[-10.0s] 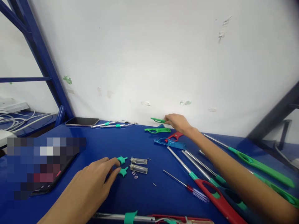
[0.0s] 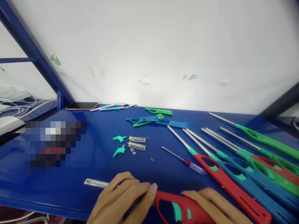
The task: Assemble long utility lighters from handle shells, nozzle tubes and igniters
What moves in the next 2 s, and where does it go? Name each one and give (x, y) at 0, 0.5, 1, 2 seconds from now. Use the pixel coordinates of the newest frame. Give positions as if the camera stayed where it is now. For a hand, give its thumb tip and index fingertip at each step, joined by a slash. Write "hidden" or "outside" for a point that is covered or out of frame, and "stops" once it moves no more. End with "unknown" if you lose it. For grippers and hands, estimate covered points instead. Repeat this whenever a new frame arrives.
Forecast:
red lighter body with metal nozzle: hidden (149, 193) (142, 186) (143, 189)
red handle shell half: hidden (177, 201) (168, 190) (168, 190)
screwdriver with purple and red handle: (187, 163) (187, 163) (187, 163) (188, 182)

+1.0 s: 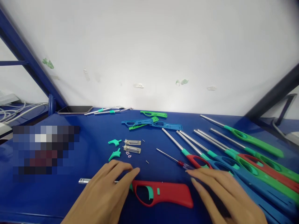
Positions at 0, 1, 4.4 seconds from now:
red lighter body with metal nozzle: (137, 189) (138, 191) (132, 193)
red handle shell half: (163, 192) (163, 192) (179, 195)
screwdriver with purple and red handle: (180, 164) (181, 182) hidden
left hand: (121, 181)/(141, 170) (122, 153)/(118, 162) (178, 183)/(184, 195)

